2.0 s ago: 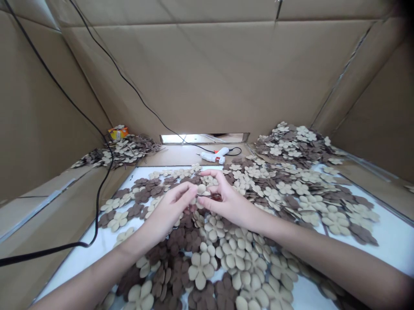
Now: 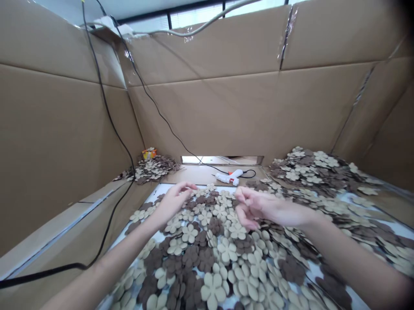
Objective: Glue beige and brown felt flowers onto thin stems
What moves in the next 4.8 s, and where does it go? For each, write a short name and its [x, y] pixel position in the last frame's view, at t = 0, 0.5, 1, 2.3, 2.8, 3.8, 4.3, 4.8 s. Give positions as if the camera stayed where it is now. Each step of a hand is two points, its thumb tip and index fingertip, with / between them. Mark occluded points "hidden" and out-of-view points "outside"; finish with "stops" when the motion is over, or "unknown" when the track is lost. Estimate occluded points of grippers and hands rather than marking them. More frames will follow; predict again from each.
left hand: [192, 189]/[195, 190] [224, 214]/[232, 213] [224, 216]/[226, 226] [217, 214]/[214, 223] [216, 212]/[214, 222] [218, 209]/[213, 224] [214, 208]/[220, 224] [217, 212]/[217, 225]
right hand: [241, 200]/[244, 204] [227, 207]/[231, 211] [223, 210]/[226, 219] [218, 211]/[223, 231] [217, 210]/[217, 235] [215, 210]/[224, 232] [218, 210]/[224, 229] [219, 212]/[225, 229]

